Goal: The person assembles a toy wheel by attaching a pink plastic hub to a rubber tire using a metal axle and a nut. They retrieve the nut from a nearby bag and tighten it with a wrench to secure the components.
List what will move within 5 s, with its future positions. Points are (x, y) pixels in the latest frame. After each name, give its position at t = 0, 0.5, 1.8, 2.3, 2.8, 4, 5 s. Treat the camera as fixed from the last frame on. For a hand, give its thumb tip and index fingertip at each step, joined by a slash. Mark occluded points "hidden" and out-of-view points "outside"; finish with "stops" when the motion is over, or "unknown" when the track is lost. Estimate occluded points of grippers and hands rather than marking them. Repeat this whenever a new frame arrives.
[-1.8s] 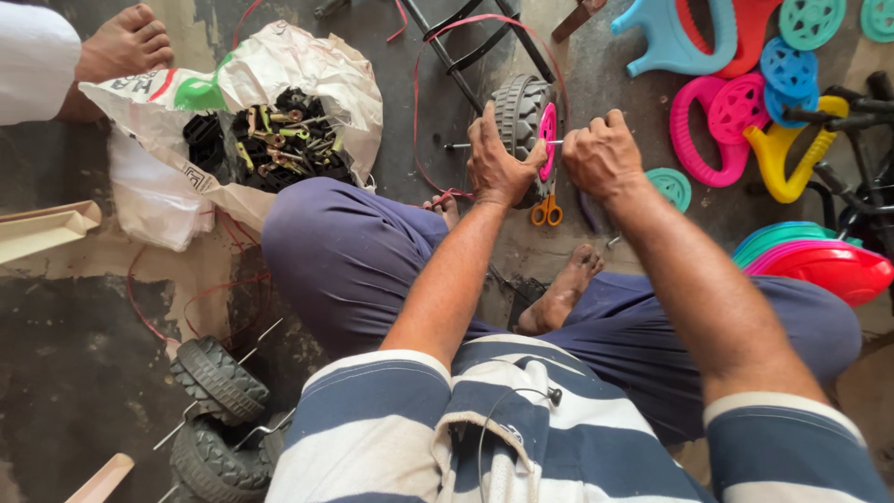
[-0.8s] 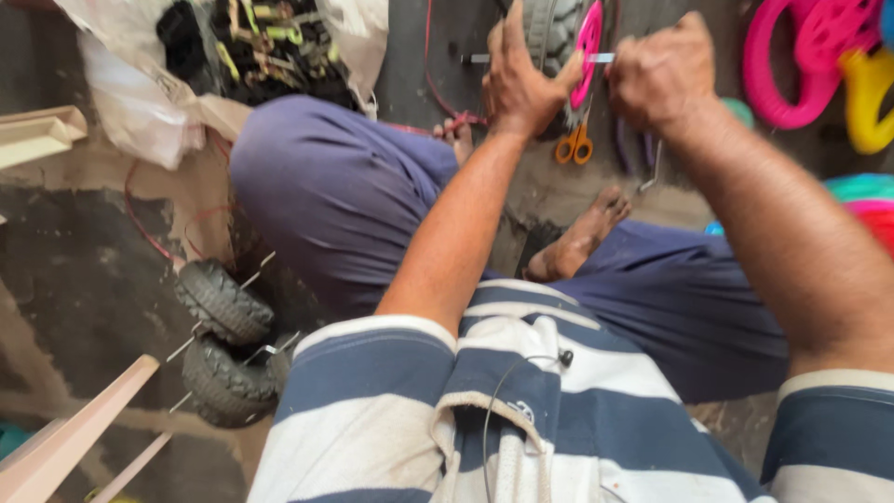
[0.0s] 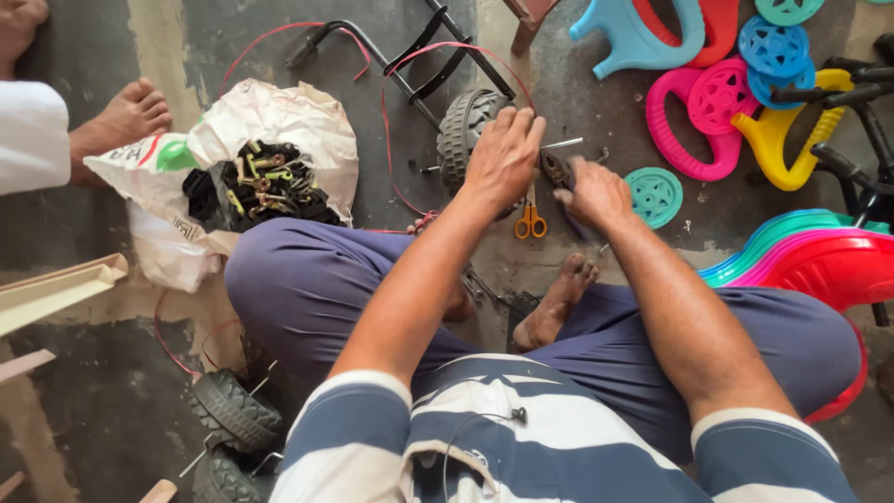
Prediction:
black toy wheel with pink hub: (472, 137) (473, 140) (475, 153) (479, 169) (477, 162) (488, 168) (498, 173)
bent metal axle: (553, 145) (545, 144) (538, 147) (533, 150) (539, 149) (538, 151) (548, 152)
small black plastic fitting: (556, 170) (558, 155) (545, 151) (534, 148) (544, 152) (547, 151) (551, 161)
left hand: (533, 157)/(529, 125) (529, 147)/(528, 142) (537, 160)/(520, 148) (520, 164)/(514, 148) (536, 158)/(517, 156) (535, 166)/(521, 153) (530, 161)/(529, 151)
right hand: (558, 189)/(576, 162) (562, 128)/(567, 136) (554, 131)/(558, 140) (554, 133)/(557, 142) (554, 134)/(558, 142) (558, 134)/(560, 146) (532, 164)/(539, 155)

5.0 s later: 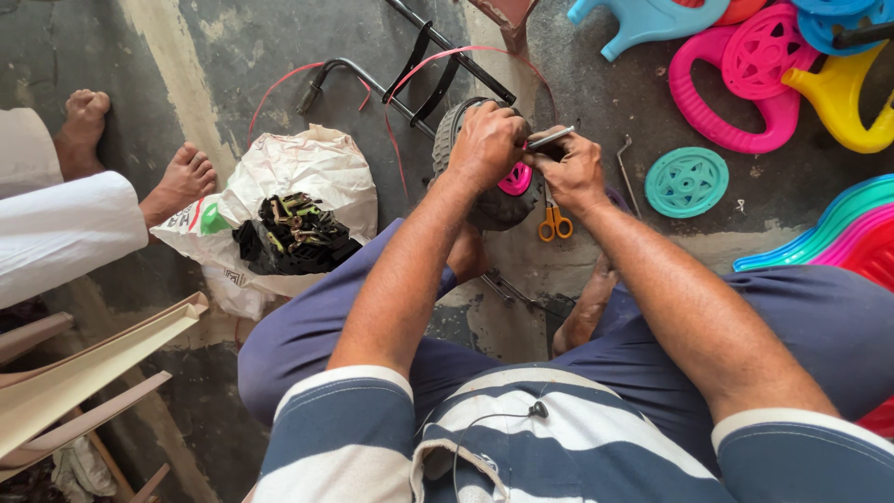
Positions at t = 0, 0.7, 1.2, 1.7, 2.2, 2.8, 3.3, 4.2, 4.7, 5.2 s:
black toy wheel with pink hub: (492, 170) (487, 171) (488, 175) (491, 173) (467, 177) (496, 140) stops
bent metal axle: (542, 140) (540, 138) (537, 144) (551, 139) (538, 140) (533, 162) stops
small black plastic fitting: (546, 149) (541, 156) (538, 150) (551, 144) (766, 14) (531, 211) (711, 188) (700, 170) (700, 180) (695, 181)
left hand: (524, 153)/(520, 143) (530, 154)/(520, 143) (534, 159)/(520, 152) (534, 157)/(530, 140) (516, 153)/(521, 122) (217, 247)/(205, 237) (322, 187)/(325, 185) (336, 158)/(327, 162) (342, 177)/(338, 181) (362, 177)/(362, 184)
right hand: (526, 156)/(532, 144) (552, 128)/(537, 149) (545, 131)/(549, 144) (538, 143)/(543, 130) (704, 16)/(712, 32) (494, 223)/(507, 198) (684, 202)/(705, 189) (671, 190)/(692, 167) (678, 200)/(692, 168) (675, 202)/(688, 170)

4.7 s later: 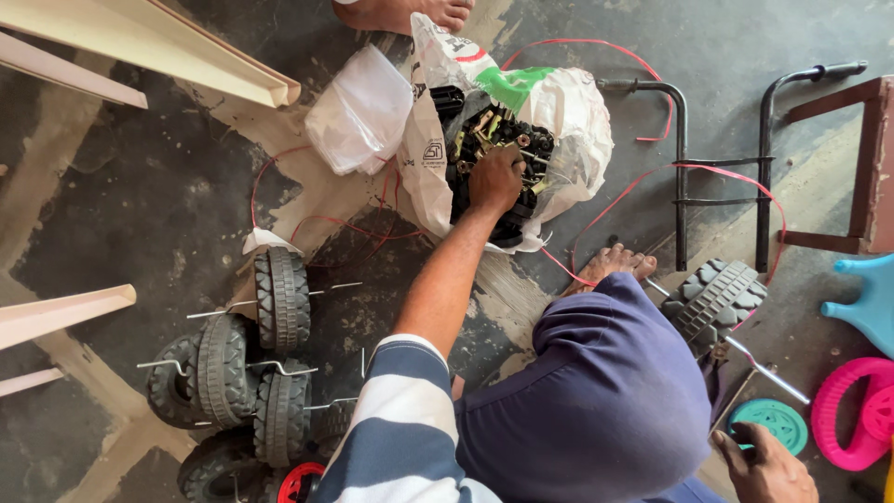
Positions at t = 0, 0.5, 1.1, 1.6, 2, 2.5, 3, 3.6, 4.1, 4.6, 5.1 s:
small black plastic fitting: (742, 439) (740, 438) (737, 432) (737, 432) (737, 432) (737, 432) (732, 429) (735, 436) (726, 433) (831, 416) outside
left hand: (525, 163)/(516, 161) (539, 183)/(524, 183) (493, 140)/(492, 143) (497, 150)/(491, 140) (495, 156)/(498, 145) (507, 120)/(491, 106) (515, 187)/(520, 171) (491, 131)/(487, 137) (509, 120)/(495, 110) (716, 292)/(720, 267) outside
right hand: (716, 436)/(739, 425) (716, 436)/(738, 425) (712, 434)/(732, 424) (712, 433)/(731, 424) (711, 434)/(731, 425) (712, 432)/(731, 424) (706, 434)/(724, 425) (708, 439)/(729, 426) (705, 433)/(723, 424) (794, 404)/(798, 380) outside

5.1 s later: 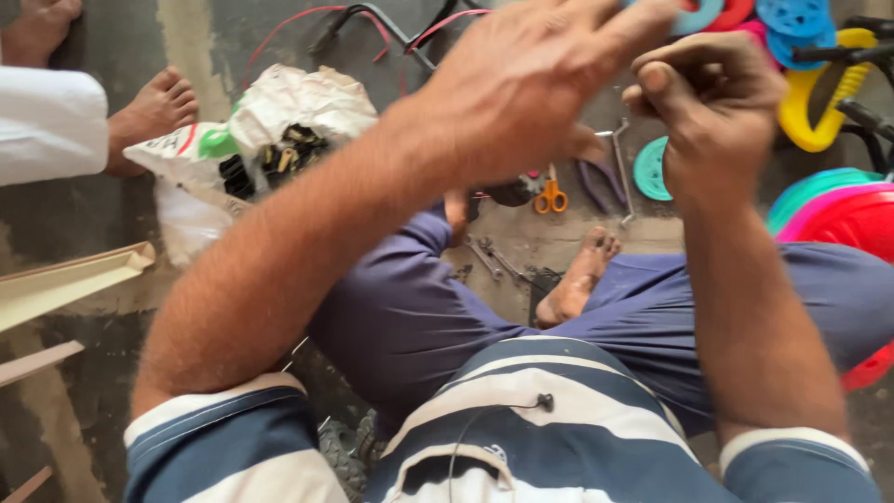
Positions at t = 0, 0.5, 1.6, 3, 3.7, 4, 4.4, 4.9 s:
black toy wheel with pink hub: (514, 182) (503, 151) (504, 146) (492, 123) stops
bent metal axle: (603, 134) (550, 153) (558, 154) (609, 126) stops
small black plastic fitting: (698, 77) (614, 150) (563, 158) hidden hidden hidden hidden hidden
left hand: (589, 138)/(635, 29) (460, 190)/(470, 138) (462, 199)/(474, 164) (288, 80)/(278, 67) (302, 134)/(291, 136) (335, 154)/(326, 147) (343, 168)/(347, 171) (307, 154)/(313, 159)
right hand: (648, 80)/(662, 74) (590, 156)/(594, 141) (536, 159)/(540, 150) (574, 159)/(582, 136) (607, 194)/(610, 180) (601, 189)/(607, 180) (603, 190)/(605, 177) (599, 197)/(604, 183)

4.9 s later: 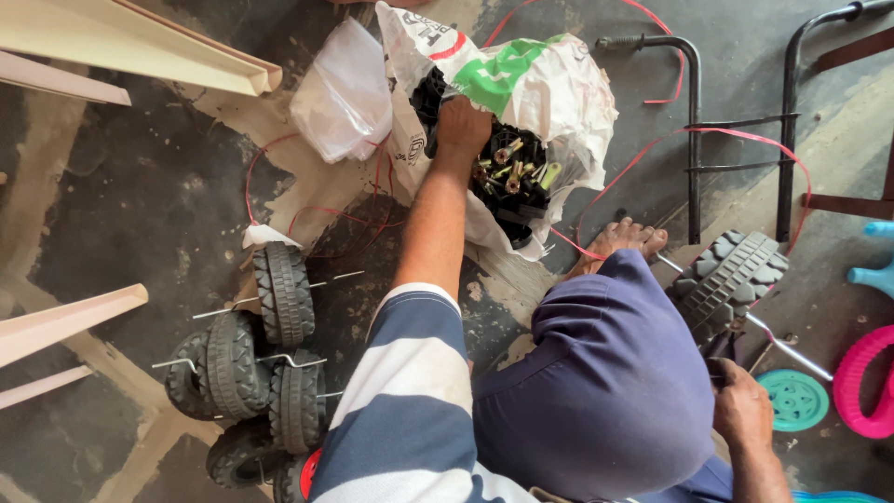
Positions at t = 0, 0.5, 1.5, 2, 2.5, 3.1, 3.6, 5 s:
left hand: (482, 110)/(481, 117) (476, 98)/(468, 89) (478, 117)/(477, 122) (479, 107)/(480, 109) (473, 115)/(471, 123) (488, 112)/(478, 116) (882, 351)/(851, 341) outside
right hand: (700, 374)/(709, 363) (704, 379)/(710, 364) (695, 377)/(701, 362) (691, 378)/(693, 361) (687, 375)/(690, 360) (669, 386)/(682, 367) outside (820, 379)/(852, 386)

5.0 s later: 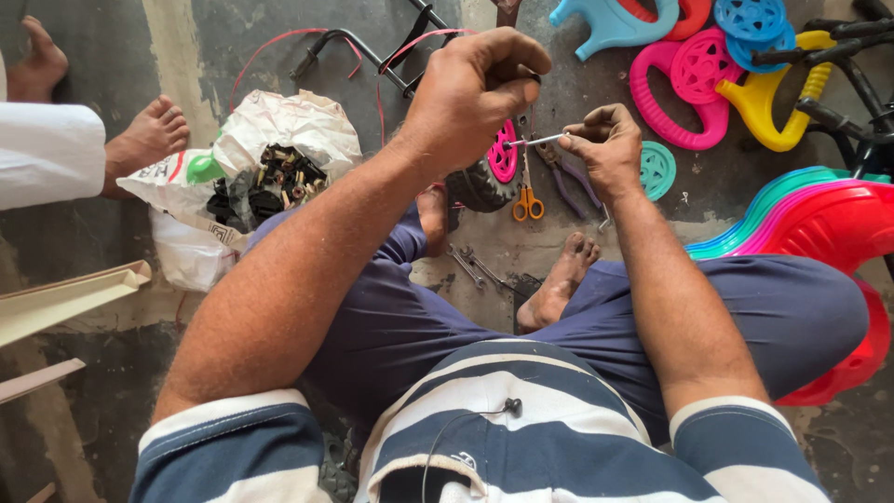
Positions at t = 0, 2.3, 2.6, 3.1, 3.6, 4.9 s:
black toy wheel with pink hub: (487, 161) (487, 161) (487, 161) (487, 161) (487, 161) (473, 143)
bent metal axle: (538, 140) (492, 146) (492, 146) (492, 146) (492, 146) (526, 145)
brass-colored metal bracket: hidden hidden hidden (322, 170) (350, 128) hidden
right hand: (562, 139)/(584, 123) (529, 180)/(540, 151) (555, 209)/(554, 191) (540, 236)/(520, 212) (452, 157)/(446, 125) (553, 143)/(556, 129)

